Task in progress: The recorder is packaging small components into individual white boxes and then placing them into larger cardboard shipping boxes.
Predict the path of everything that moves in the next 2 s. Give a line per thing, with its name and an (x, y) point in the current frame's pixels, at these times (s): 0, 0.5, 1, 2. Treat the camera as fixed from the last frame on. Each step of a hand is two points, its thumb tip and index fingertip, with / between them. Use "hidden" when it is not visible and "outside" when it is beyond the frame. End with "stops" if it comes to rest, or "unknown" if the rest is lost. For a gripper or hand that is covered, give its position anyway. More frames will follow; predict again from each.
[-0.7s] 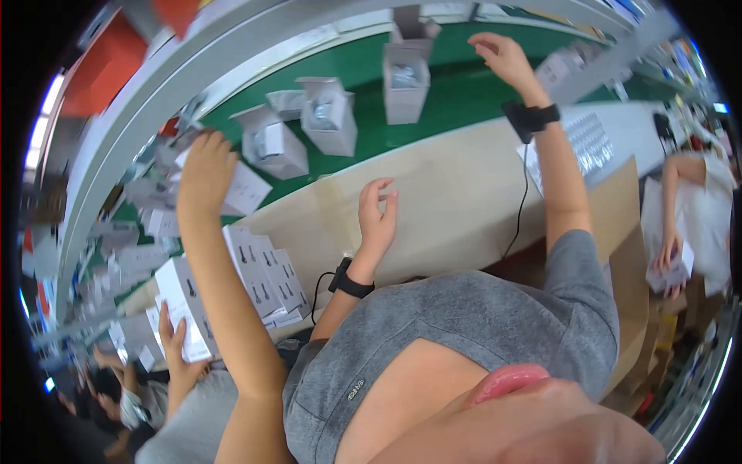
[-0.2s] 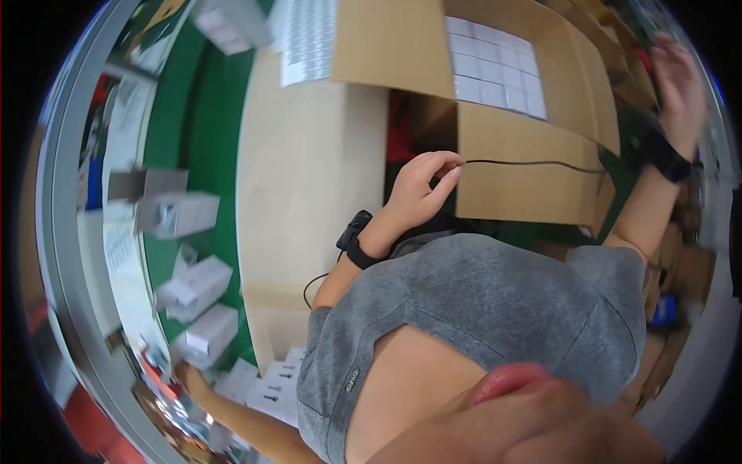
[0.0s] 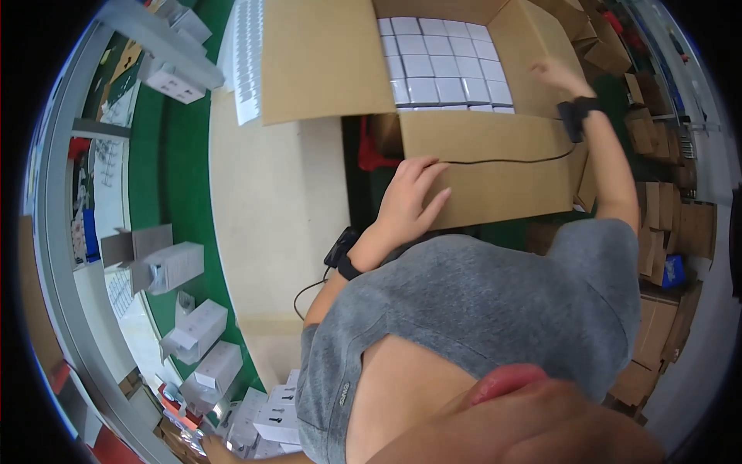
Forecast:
small white box: (475, 90) (468, 97) (467, 90) (343, 203)
left hand: (448, 186)/(447, 168) (367, 208)/(374, 197) (344, 200)/(342, 187) (317, 239)/(329, 183)
right hand: (538, 70)/(534, 62) (462, 121)/(447, 91) (457, 110)/(447, 77) (366, 201)/(352, 162)

